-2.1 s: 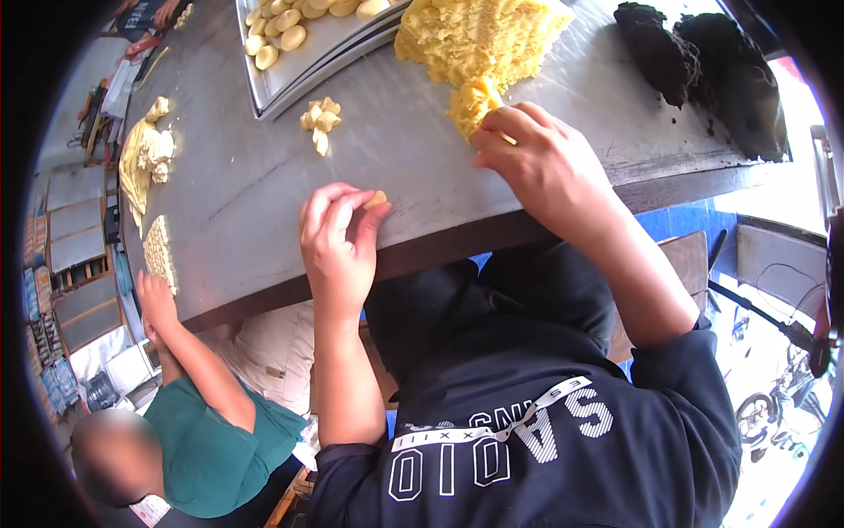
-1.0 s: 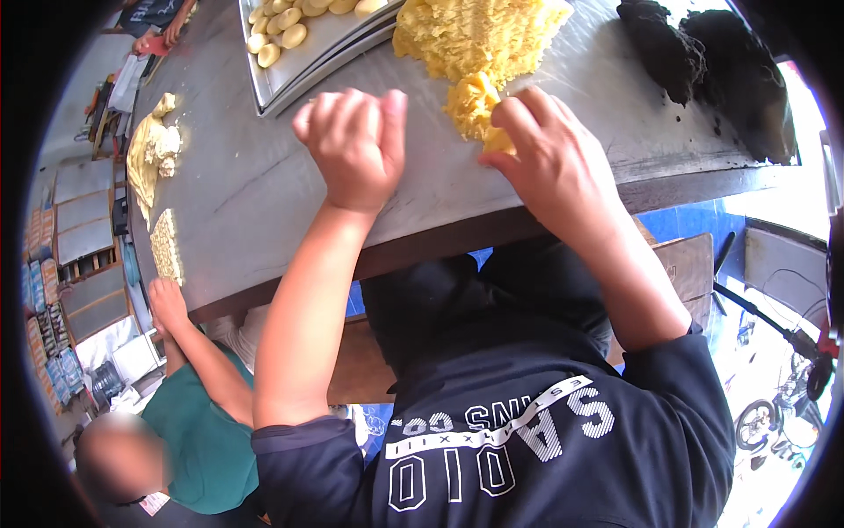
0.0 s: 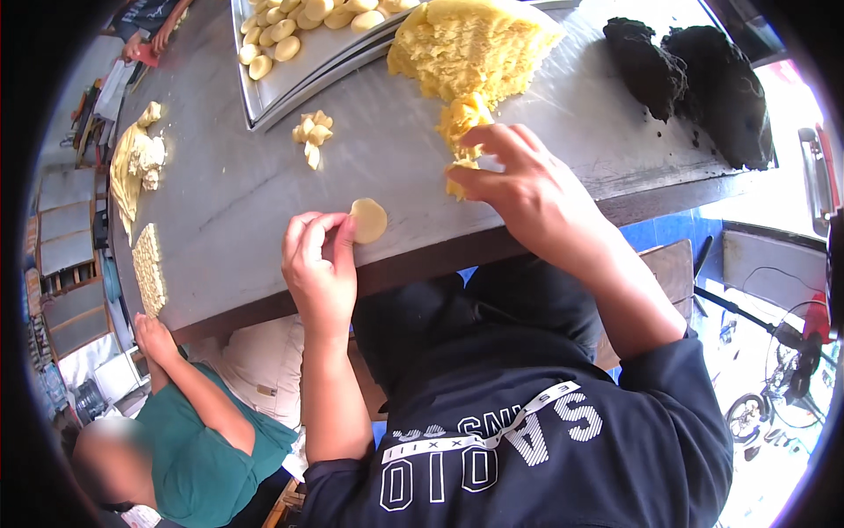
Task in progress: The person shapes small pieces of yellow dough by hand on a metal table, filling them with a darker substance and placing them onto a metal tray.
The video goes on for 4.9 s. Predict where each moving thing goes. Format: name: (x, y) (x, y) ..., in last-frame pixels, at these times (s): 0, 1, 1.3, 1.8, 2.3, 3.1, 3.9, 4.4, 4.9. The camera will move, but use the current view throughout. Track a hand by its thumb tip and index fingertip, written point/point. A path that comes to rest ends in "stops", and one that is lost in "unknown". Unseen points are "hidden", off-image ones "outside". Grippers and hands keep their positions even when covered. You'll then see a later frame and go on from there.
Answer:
small pale dough piece: (368, 219) (395, 224) (406, 257) (384, 227) (391, 231) (411, 244) hidden hidden (378, 202)
small lump of yellow filling: (463, 120) (463, 120) (463, 120) (463, 120) (463, 120) (463, 120) (427, 151) (467, 180) (437, 174)
pinch of yellow filling: (460, 181) (413, 231) (408, 254) (389, 226) (392, 233) hidden hidden hidden hidden
left hand: (353, 220)/(339, 219) (431, 224)/(397, 213) (461, 295)/(418, 248) (362, 198)/(395, 215) (456, 260)/(406, 222) (465, 257)/(415, 237) (315, 231)/(334, 251) (313, 244)/(326, 257) (379, 206)/(365, 164)
right hand: (488, 195)/(458, 175) (430, 264)/(410, 248) (423, 252)/(398, 203) (490, 159)/(482, 150) (506, 156)/(492, 146) (426, 236)/(419, 184) (451, 179)/(440, 169) (501, 211)/(478, 201) (455, 207)/(443, 195)

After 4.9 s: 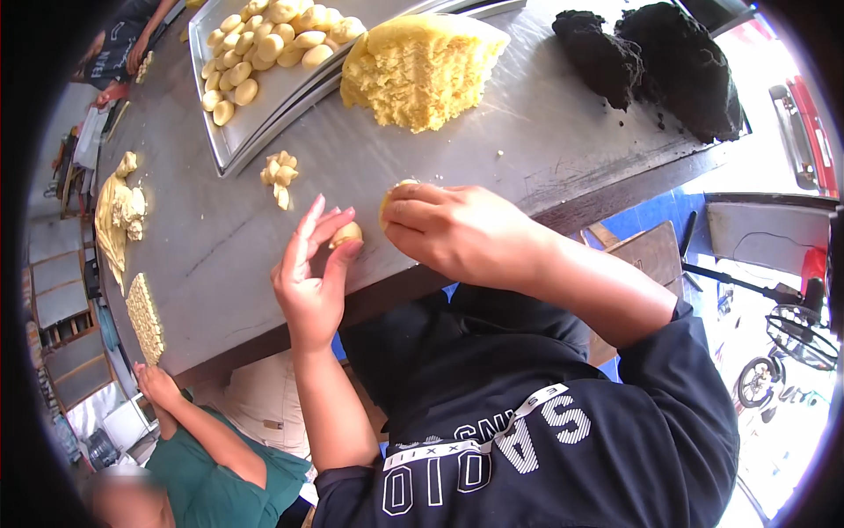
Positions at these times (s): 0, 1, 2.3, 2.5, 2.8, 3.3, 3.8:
small pale dough piece: (347, 236) (345, 260) hidden hidden hidden hidden hidden
small lump of yellow filling: (398, 202) (444, 163) (427, 142) stops
small pale dough piece: hidden hidden (272, 175) (247, 192) (228, 211) (266, 255) (338, 253)
small pale dough piece: hidden hidden hidden (255, 190) (240, 204) (251, 246) (258, 226)
pinch of yellow filling: hidden hidden (454, 178) (443, 176) (445, 179) (449, 184) (438, 186)
left hand: (350, 238)/(331, 200) (348, 264)/(336, 242) (277, 185)/(266, 182) (249, 200)/(243, 194) (229, 217)/(215, 207) (245, 243)/(241, 233) (334, 254)/(326, 233)
right hand: (421, 230)/(408, 220) (460, 192)/(432, 170) (459, 201)/(456, 180) (459, 193)/(450, 172) (438, 194)/(439, 175) (452, 199)/(447, 177) (446, 196)/(440, 177)

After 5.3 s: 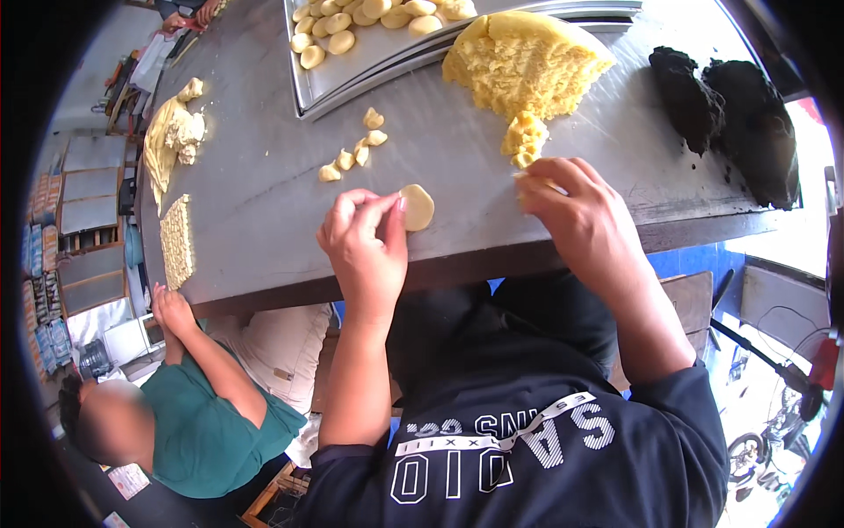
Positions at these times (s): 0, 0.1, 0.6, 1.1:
pinch of yellow filling: (525, 189) (523, 187) (480, 202) (439, 224)
left hand: (401, 207)/(393, 199) (406, 203)/(394, 198) (405, 191)/(397, 166) (464, 216)/(439, 199)
right hand: (531, 210)/(522, 177) (531, 208)/(522, 177) (493, 221)/(483, 194) (463, 254)/(449, 236)

